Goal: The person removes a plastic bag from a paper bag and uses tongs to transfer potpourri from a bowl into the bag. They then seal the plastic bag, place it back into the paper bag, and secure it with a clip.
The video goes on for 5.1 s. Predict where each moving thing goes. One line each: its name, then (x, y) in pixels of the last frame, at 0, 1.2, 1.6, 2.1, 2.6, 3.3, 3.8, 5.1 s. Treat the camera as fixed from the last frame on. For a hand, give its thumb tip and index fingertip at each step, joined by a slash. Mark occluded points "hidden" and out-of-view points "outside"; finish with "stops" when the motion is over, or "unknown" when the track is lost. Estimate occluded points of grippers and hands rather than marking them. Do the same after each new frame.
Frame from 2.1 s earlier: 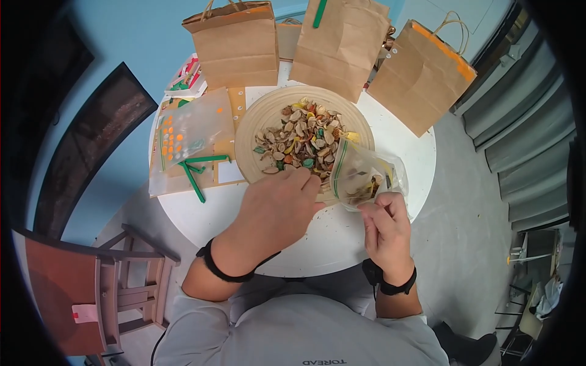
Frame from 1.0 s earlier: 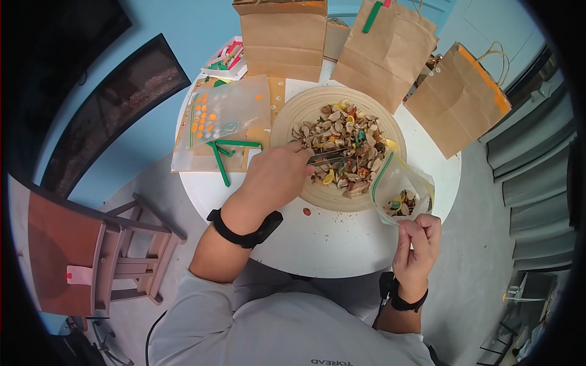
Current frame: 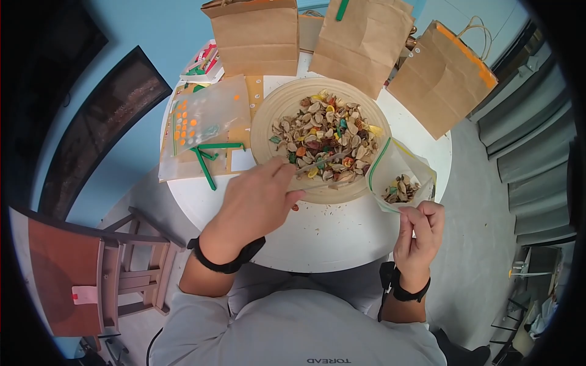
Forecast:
metal tongs: (316, 174) (318, 156) (276, 179) (289, 176) (291, 163) (262, 155) (289, 161) (304, 165)
clear zip bag with green seal: (400, 178) (389, 173) (390, 177) (387, 176) stops
left hand: (300, 194)/(293, 170) (302, 173)/(293, 161) (263, 198)/(253, 181) (276, 191)/(264, 187) (277, 180)/(266, 173) (249, 177)/(237, 160) (275, 178)/(260, 170) (290, 187)/(282, 165)
right hand: (403, 215)/(403, 210) (385, 213)/(383, 208) (391, 215)/(389, 210) (383, 216)/(380, 211) (378, 215)/(374, 210) (382, 217)/(379, 210) stops

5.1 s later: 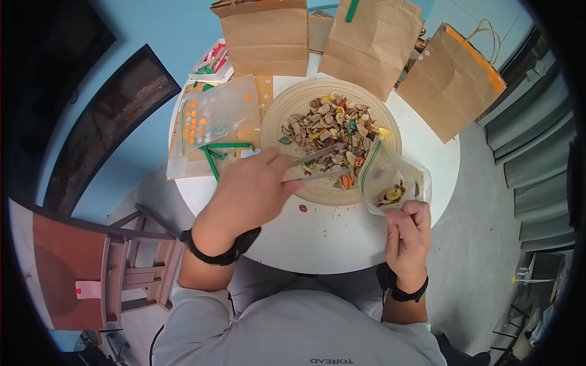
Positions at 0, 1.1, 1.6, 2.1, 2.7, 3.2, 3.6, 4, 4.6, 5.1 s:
metal tongs: (314, 167) (317, 165) (291, 157) (302, 156) (307, 146) (318, 147) (356, 182) (256, 133) (305, 146) (303, 144)
left hand: (299, 189)/(292, 167) (302, 181)/(292, 174) (285, 179)/(276, 159) (297, 168)/(284, 162) (298, 161)/(284, 159) (304, 166)/(292, 159) (334, 199)/(325, 181) (246, 150)/(232, 145) (297, 158)/(279, 155) (293, 157)/(278, 154)

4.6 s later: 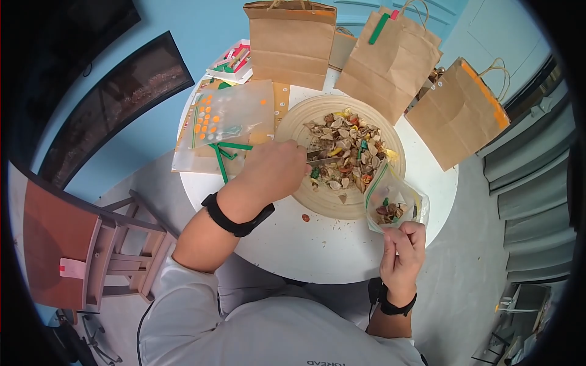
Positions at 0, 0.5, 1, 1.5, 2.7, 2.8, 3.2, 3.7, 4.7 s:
metal tongs: (318, 158) (316, 156) (360, 206) (279, 168) (355, 194) (363, 209) (331, 179) (370, 170) (351, 162)
clear zip bag with green seal: (395, 201) (394, 200) (396, 201) (399, 203) (395, 200) (395, 202) (414, 207) (421, 205) (405, 199)
left hand: (308, 169)/(291, 163) (304, 167)/(291, 162) (342, 215)/(340, 197) (265, 186)/(255, 166) (338, 210)/(334, 191) (345, 219)/(343, 199) (322, 195)/(314, 174) (355, 192)/(344, 179) (334, 180)/(325, 168)
right hand: (388, 234)/(387, 230) (387, 234)/(386, 229) (387, 233)/(386, 228) (393, 236)/(392, 231) (386, 235)/(385, 230) (387, 236)/(386, 231) (408, 241)/(410, 236) (414, 240)/(416, 236) (396, 228)/(396, 222)

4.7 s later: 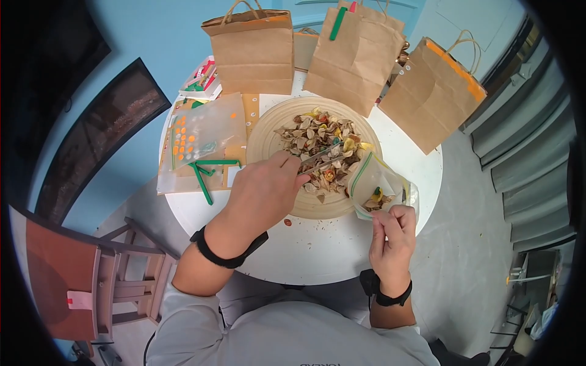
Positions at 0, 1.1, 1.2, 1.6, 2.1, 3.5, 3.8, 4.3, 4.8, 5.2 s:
metal tongs: (319, 161) (340, 165) (338, 164) (328, 160) (344, 177) (308, 162) (335, 195) (297, 175) (300, 173) (299, 170)
clear zip bag with green seal: (381, 189) (390, 194) (390, 193) (388, 193) (391, 191) (371, 193) stops
left hand: (304, 181)/(294, 172) (329, 177)/(313, 167) (327, 177)/(311, 169) (314, 173)/(299, 167) (324, 196)/(316, 173) (291, 181)/(283, 169) (312, 210)/(307, 188) (282, 194)/(269, 181) (287, 185)/(278, 180) (286, 186)/(276, 180)
right hand: (377, 220)/(375, 214) (387, 225)/(388, 220) (387, 225)/(388, 220) (383, 224)/(383, 219) (391, 225)/(390, 220) (364, 227)/(362, 222) (364, 226)/(362, 221) (370, 229)/(368, 224) (367, 229)/(365, 225) (366, 225)/(362, 221)

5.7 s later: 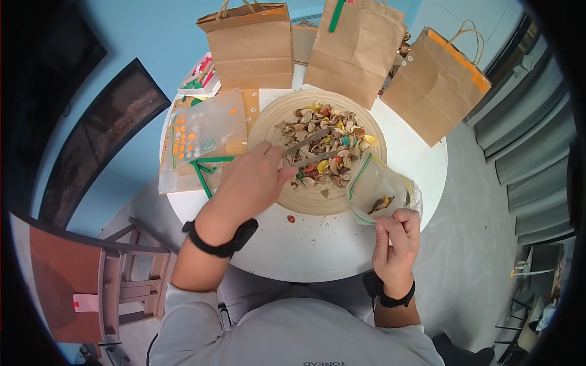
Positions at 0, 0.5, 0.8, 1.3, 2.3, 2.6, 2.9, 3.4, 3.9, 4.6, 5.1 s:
metal tongs: (307, 151) (318, 158) (319, 161) (314, 153) (301, 146) (330, 137) (340, 126) (327, 142) (320, 142) (363, 189) (367, 183)
clear zip bag with green seal: (382, 190) (382, 191) (380, 190) (380, 186) (412, 200) (396, 192) (386, 192) stops
left hand: (294, 174)/(279, 161) (307, 170)/(290, 168) (309, 171)/(295, 171) (300, 166)/(287, 162) (284, 166)/(275, 148) (317, 153)/(305, 135) (335, 136)/(316, 132) (318, 154)/(303, 148) (309, 153)/(296, 147) (339, 201)/(331, 183) (334, 191)/(341, 165)
right hand: (379, 224)/(377, 220) (378, 225)/(377, 221) (378, 224)/(376, 220) (375, 215)/(374, 212) (400, 237)/(402, 233) (389, 230)/(389, 225) (380, 227)/(380, 224) (380, 226)/(378, 222) (378, 221)/(376, 217) (374, 222)/(374, 218) (375, 227)/(374, 222)

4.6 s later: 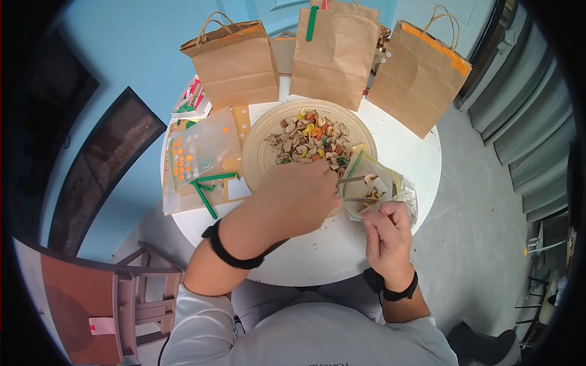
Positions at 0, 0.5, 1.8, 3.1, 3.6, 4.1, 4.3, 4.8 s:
metal tongs: (352, 189) (353, 183) (283, 147) (290, 162) (292, 160) (308, 164) (342, 189) (275, 189)
clear zip bag with green seal: (376, 185) (375, 189) (369, 189) (371, 194) (370, 191) (372, 190) (373, 190) (388, 189)
left hand: (330, 203)/(320, 187) (323, 194)/(326, 169) (270, 157)/(265, 152) (282, 178)/(268, 167) (283, 170)/(272, 169) (294, 180)/(284, 173) (321, 205)/(315, 189) (262, 207)/(253, 186)
right hand: (368, 220)/(366, 216) (370, 224)/(367, 219) (366, 222)/(363, 219) (372, 227)/(369, 224) (371, 224)/(368, 221) (367, 219)/(364, 215) (364, 219)/(362, 214) (386, 228)/(385, 223)

